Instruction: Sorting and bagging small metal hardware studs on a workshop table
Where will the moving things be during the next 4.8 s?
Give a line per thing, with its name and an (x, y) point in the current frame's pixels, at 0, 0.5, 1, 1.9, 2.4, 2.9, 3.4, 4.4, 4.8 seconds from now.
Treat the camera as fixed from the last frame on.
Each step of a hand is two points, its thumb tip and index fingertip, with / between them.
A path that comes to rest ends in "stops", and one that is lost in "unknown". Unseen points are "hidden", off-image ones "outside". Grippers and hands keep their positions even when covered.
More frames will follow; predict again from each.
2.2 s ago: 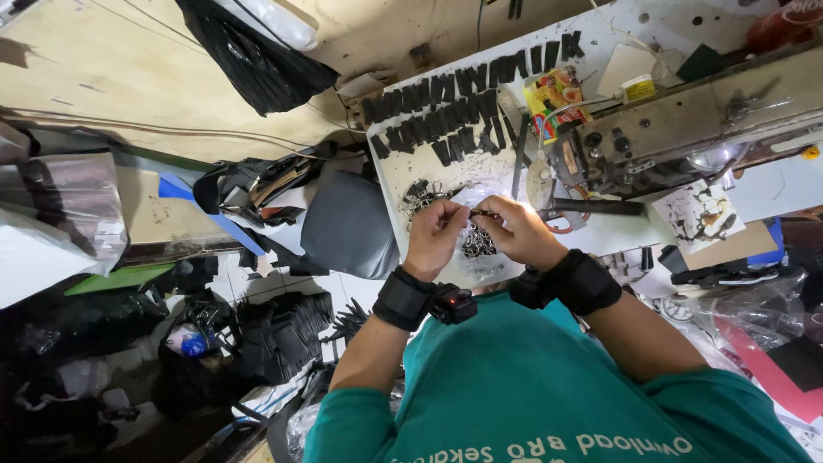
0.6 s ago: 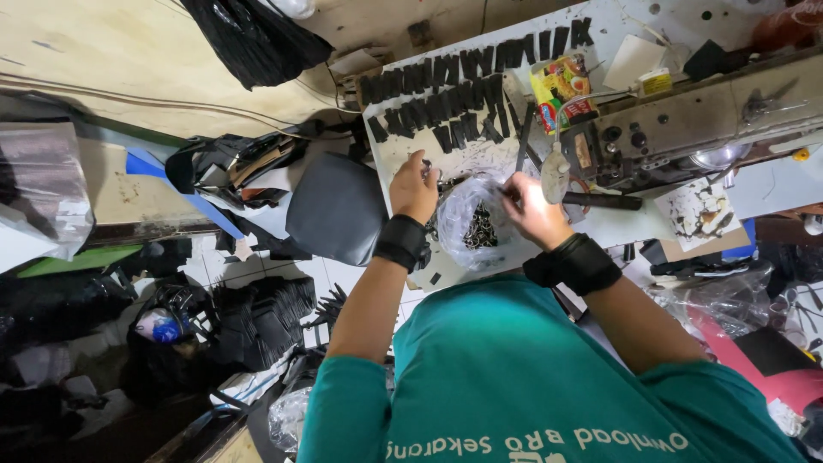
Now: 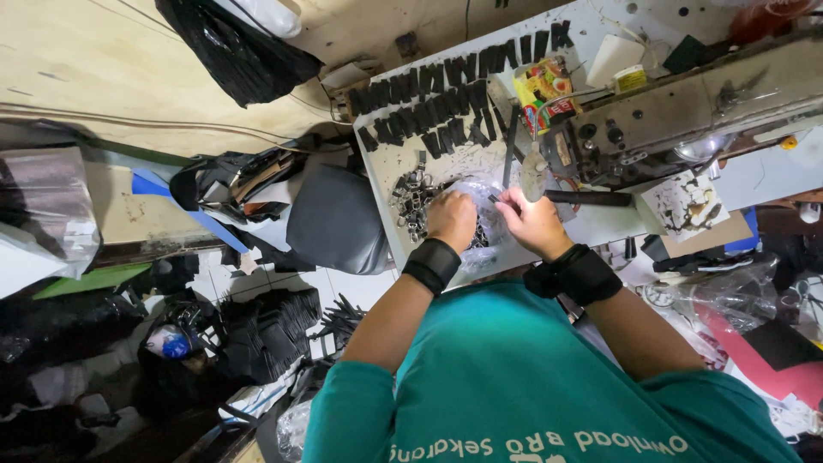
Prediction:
short black strap: (495, 198) (500, 198) (490, 193) (494, 201) (484, 199) (480, 206) (482, 200) (476, 204) (484, 200)
left hand: (475, 208)/(467, 211) (463, 212)/(458, 213) (480, 218)/(473, 201) (481, 204)/(488, 194) (476, 202)/(480, 193) (467, 200)/(469, 206) (464, 195)/(463, 197) (464, 196)/(466, 187) (489, 209)/(485, 188)
right hand: (499, 207)/(502, 203) (503, 202)/(502, 202) (495, 197)/(494, 197) (495, 203)/(505, 216) (487, 204)/(492, 207) (480, 216)/(481, 193) (477, 211)/(482, 196) (484, 211)/(481, 204) (484, 207)/(489, 197)

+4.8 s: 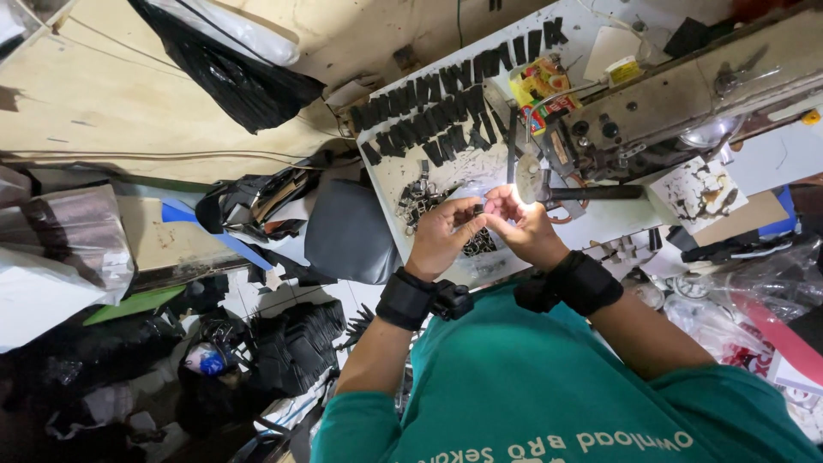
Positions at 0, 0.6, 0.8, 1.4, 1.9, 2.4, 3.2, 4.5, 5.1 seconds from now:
left hand: (483, 217)/(479, 196) (482, 210)/(476, 200) (478, 208)/(472, 199) (475, 208)/(469, 203) (479, 207)/(471, 201) (476, 207)/(470, 201) (475, 207)/(469, 205) (469, 211)/(466, 216) (457, 211)/(458, 219)
right hand: (479, 215)/(483, 205) (481, 210)/(481, 201) (480, 210)/(480, 200) (478, 210)/(477, 202) (480, 208)/(479, 201) (477, 207)/(478, 200) (478, 208)/(476, 203) (476, 219)/(475, 215) (470, 217)/(468, 214)

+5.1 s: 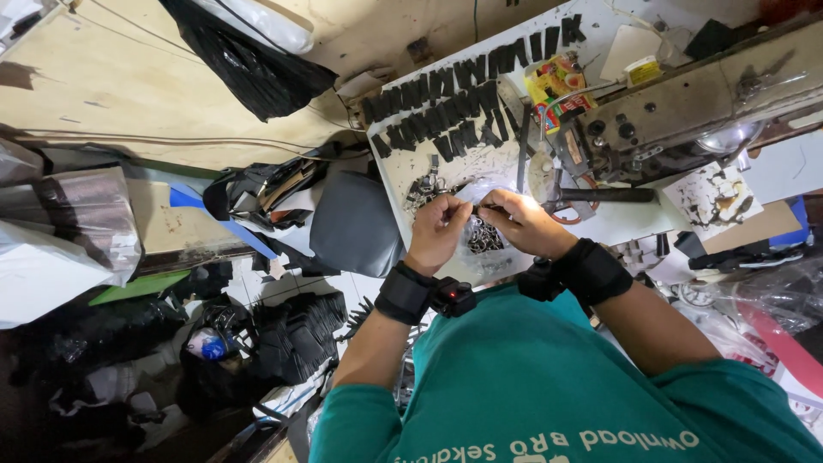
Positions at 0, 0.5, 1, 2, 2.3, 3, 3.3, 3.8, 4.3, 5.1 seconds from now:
short black strap: (478, 208) (474, 217) (417, 189) hidden hidden hidden hidden hidden hidden hidden
small metal ring: (472, 208) (467, 217) (417, 191) hidden hidden hidden hidden hidden hidden hidden
short black strap: hidden hidden hidden (447, 142) (448, 145) (451, 172) (467, 202) (454, 219) (476, 223) (491, 215)
short black strap: hidden hidden hidden hidden hidden hidden (492, 210) (508, 217) hidden hidden
small bunch of black straps: hidden hidden hidden hidden (439, 125) (435, 164) (457, 209) (496, 238) (484, 240) (461, 243)
left hand: (468, 205)/(468, 214) (465, 214)/(463, 221) (417, 190)/(420, 192) (451, 152)/(441, 133) (453, 158)/(442, 139) (467, 180)/(457, 170) (482, 207)/(478, 198) (463, 226)/(454, 214) (484, 238)/(473, 219) (465, 227)/(465, 229)
right hand: (481, 211)/(479, 209) (475, 224)/(476, 222) (484, 227)/(483, 220) (514, 198)/(509, 195) (512, 197)/(509, 195) (488, 202)/(491, 191) (484, 220)/(483, 207) (512, 224)/(516, 214) (479, 229)/(481, 231) (495, 218)/(490, 210)

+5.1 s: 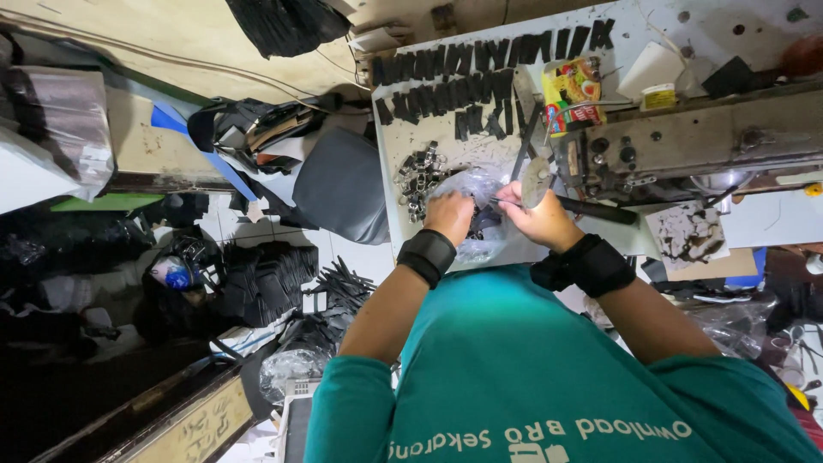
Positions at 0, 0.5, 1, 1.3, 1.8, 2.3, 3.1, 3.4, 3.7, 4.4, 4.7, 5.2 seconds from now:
short black strap: (496, 201) (520, 196) (481, 195) (463, 196) (462, 191) (466, 192) (462, 189) (474, 184) (475, 180) (480, 174) stops
small metal ring: hidden hidden (448, 190) (455, 196) (458, 191) (457, 191) (458, 188) (470, 185) (472, 181) (478, 175) stops
left hand: (465, 208)/(465, 210) (455, 210)/(456, 207) (449, 194)/(447, 189) (457, 195)/(457, 191) (453, 194)/(456, 187) (453, 190)/(452, 182) (460, 188)/(453, 176) (474, 188)/(471, 176) (475, 187)/(470, 171) (480, 183)/(475, 175) stops
right hand: (500, 204)/(497, 195) (517, 202)/(520, 200) (485, 198)/(485, 196) (472, 199)/(469, 197) (468, 198)/(465, 195) (460, 202)/(461, 190) (472, 197)/(467, 195) (477, 194)/(481, 185) (472, 183)/(471, 177) (479, 179)/(481, 173) stops

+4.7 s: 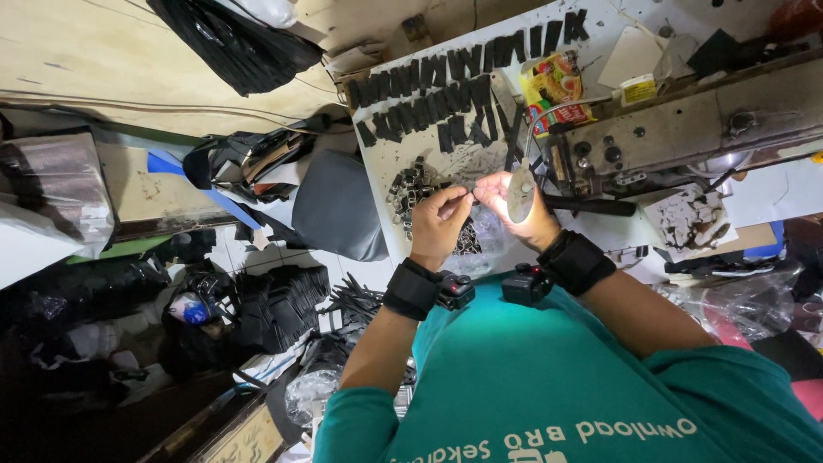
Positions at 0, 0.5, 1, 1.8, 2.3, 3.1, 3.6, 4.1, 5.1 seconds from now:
short black strap: (469, 190) (470, 186) (468, 186) (458, 199) (443, 210) (437, 209) (441, 213) (443, 201) (440, 138)
small metal ring: (467, 192) (468, 188) (466, 188) (455, 198) (441, 207) (433, 207) (437, 211) (439, 199) (441, 142)
left hand: (471, 198)/(467, 190) (472, 196)/(467, 189) (471, 196)/(466, 189) (462, 196)/(455, 197) (447, 199)/(445, 200) (440, 198)/(440, 201) (441, 204)/(437, 209) (445, 192)/(444, 195) (449, 157)/(447, 141)
right hand: (471, 192)/(472, 186) (471, 190)/(469, 185) (474, 190)/(469, 187) (462, 202)/(460, 201) (453, 214)/(453, 214) (451, 211)/(446, 207) (453, 216)/(450, 209) (455, 208)/(454, 202) (509, 195)/(518, 189)

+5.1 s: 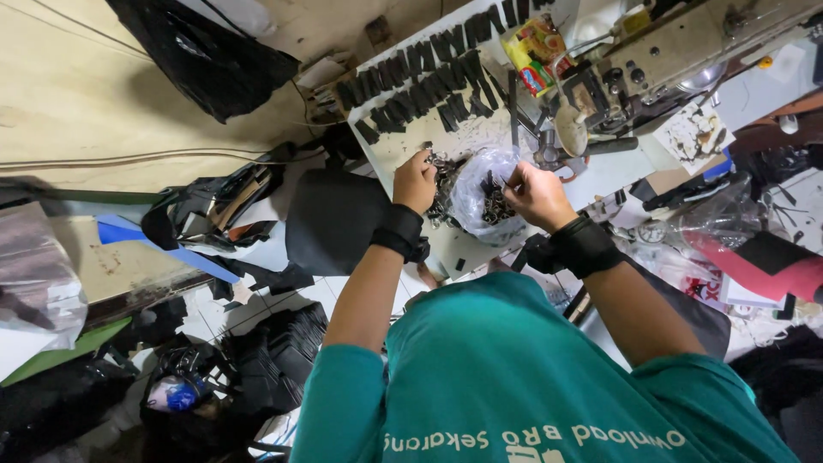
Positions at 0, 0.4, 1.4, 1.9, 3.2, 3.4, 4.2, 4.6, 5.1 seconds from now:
short black strap: (505, 185) (508, 193) (505, 214) (505, 217) (488, 214) (487, 212) (487, 220) (492, 218) (490, 213)
left hand: (434, 168)/(429, 153) (486, 222)/(485, 215) (486, 231)/(482, 235) (479, 222)/(473, 222) (484, 215)/(476, 208) (475, 212)/(476, 209) (473, 210)/(473, 211) (496, 226)/(490, 210) (497, 225)/(480, 208)
right hand: (503, 194)/(510, 187) (509, 201)/(511, 191) (507, 218)/(504, 214) (504, 219)/(499, 216) (494, 213)/(496, 216) (496, 216)/(491, 203) (497, 241)/(493, 215) (503, 234)/(509, 235) (499, 218)/(495, 206)

